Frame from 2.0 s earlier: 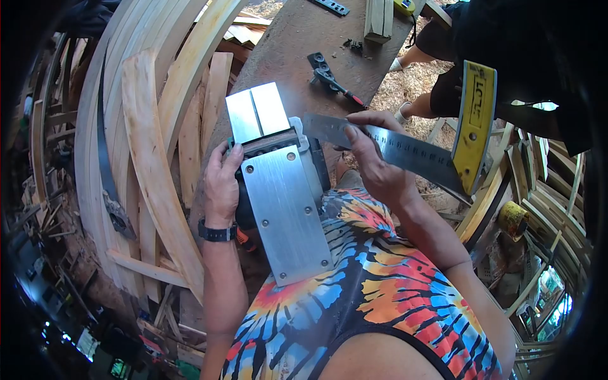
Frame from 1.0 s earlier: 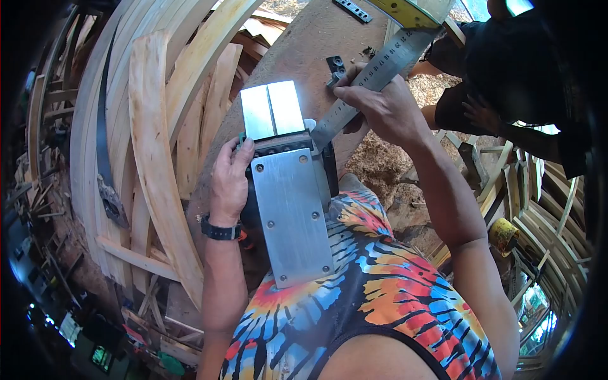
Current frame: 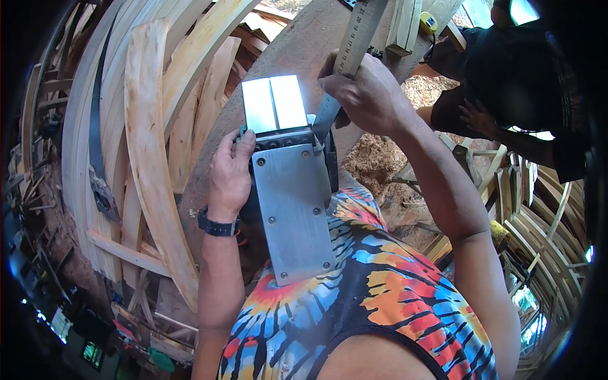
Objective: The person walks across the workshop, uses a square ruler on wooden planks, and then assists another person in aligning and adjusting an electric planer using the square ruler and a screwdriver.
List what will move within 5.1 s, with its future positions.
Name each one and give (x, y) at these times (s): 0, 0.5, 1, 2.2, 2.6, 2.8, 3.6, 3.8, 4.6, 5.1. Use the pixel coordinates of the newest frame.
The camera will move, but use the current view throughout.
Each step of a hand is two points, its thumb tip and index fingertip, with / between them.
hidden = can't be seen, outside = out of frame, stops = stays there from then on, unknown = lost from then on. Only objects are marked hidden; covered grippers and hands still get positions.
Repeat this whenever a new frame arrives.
steel square ruler with yellow handle: (354, 46) (382, 63) (389, 74) (406, 67) (396, 57) (389, 55) (362, 47) (379, 52) (402, 76) (407, 79)
left hand: (251, 131)/(246, 133) (253, 131)/(251, 132) (254, 131)/(253, 133) (246, 135)/(252, 135) (245, 135)/(254, 135) (246, 135)/(254, 135) (247, 134)/(253, 135) (248, 134)/(253, 135) (249, 134)/(260, 137) (250, 134)/(260, 137)
right hand: (326, 82)/(330, 85) (349, 79)/(345, 86) (355, 83)/(353, 89) (398, 59)/(367, 63) (385, 51)/(338, 61) (374, 48)/(331, 62) (332, 53)/(304, 70) (352, 53)/(319, 69) (395, 66)/(356, 75) (397, 69)/(364, 74)

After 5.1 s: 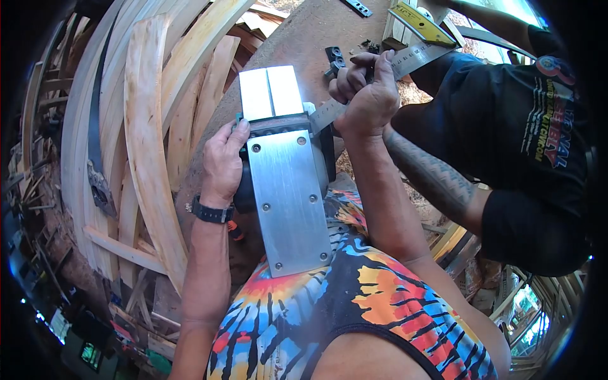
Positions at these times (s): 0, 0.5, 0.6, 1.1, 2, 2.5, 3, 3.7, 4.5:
teal and silver electric planer: (283, 166) (285, 166) (280, 167) (266, 156) (245, 150) (239, 166) stops
steel square ruler with yellow handle: (401, 65) (411, 55) (444, 52) (338, 90) (323, 102) (341, 141) (310, 259) (224, 269) (166, 203)
left hand: (245, 121)/(255, 127) (243, 118)/(253, 123) (238, 120)/(251, 123) (239, 107)/(253, 113) (232, 106)/(241, 108) (192, 152)/(187, 138) (281, 274)/(280, 254) (223, 273)/(188, 269) (173, 222)/(166, 226)
right hand: (391, 55)/(358, 60) (405, 48)/(370, 49) (423, 45)/(385, 46) (325, 127)/(321, 111) (315, 143)/(310, 117) (338, 187)/(328, 164) (340, 238)/(319, 229) (272, 247)/(250, 243) (273, 187)/(265, 170)

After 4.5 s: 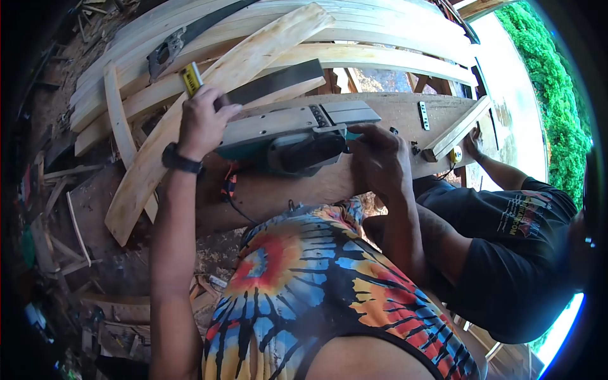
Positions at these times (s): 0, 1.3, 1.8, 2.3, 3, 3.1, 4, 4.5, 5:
teal and silver electric planer: (296, 140) (296, 140) (283, 142) (286, 140) (290, 134) stops
steel square ruler with yellow handle: (252, 91) (260, 108) (262, 109) (264, 107) (268, 103) (267, 102) (267, 99) stops
left hand: (236, 107)/(224, 105) (244, 103)/(235, 82) (245, 114)/(242, 104) (247, 110)/(243, 106) (247, 105)/(245, 100) stops
right hand: (354, 142)/(354, 131) (322, 94)/(325, 89) (320, 94)/(322, 90) (317, 95)/(319, 89) (316, 92)/(318, 85) (316, 92)/(318, 84) (339, 138)/(340, 123) (337, 134)/(335, 121) (336, 136)/(331, 123)

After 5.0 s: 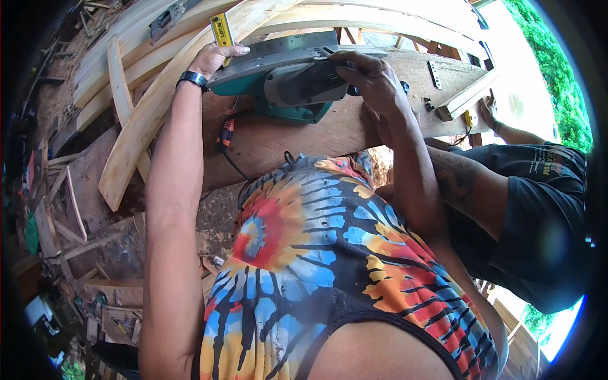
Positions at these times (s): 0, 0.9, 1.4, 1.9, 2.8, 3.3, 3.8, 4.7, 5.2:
left hand: (243, 50)/(245, 49) (242, 50)/(244, 48) (243, 51)/(243, 47) (243, 51)/(241, 47) (243, 50)/(242, 46) (242, 51)/(242, 46) (241, 49)/(241, 45) (235, 58)/(230, 51) (235, 56)/(230, 51)

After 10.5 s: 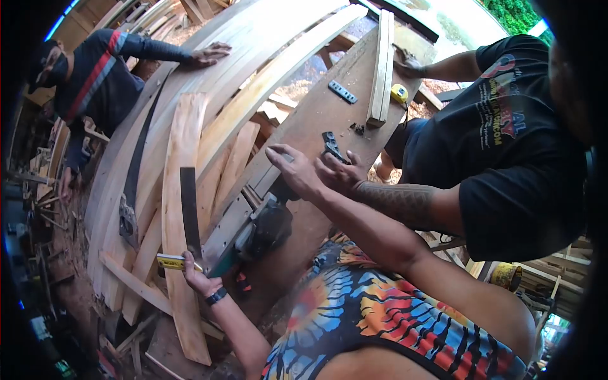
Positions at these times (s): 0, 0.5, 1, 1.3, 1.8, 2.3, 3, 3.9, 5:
teal and silver electric planer: (249, 226) (267, 172) (269, 168) (267, 165) (265, 163) (264, 163) (265, 147) (281, 162) (282, 167)
steel square ruler with yellow handle: (191, 226) (215, 162) (229, 153) (235, 157) (235, 155) (226, 161) (229, 138) (236, 143) (233, 142)
left hand: (184, 253)/(188, 248) (197, 183)/(201, 181) (212, 166)/(208, 166) (214, 167)/(211, 167) (213, 165)/(209, 166) (208, 173)/(208, 177) (207, 155)/(201, 155) (216, 155)/(205, 151) (216, 156)/(203, 149)
right hand: (270, 151)/(272, 151) (306, 94)/(305, 109) (309, 94)/(319, 106) (301, 98)/(312, 110) (293, 98)/(306, 109) (289, 99)/(301, 112) (298, 100)/(299, 107) (303, 140)/(296, 128) (302, 138)/(293, 126)

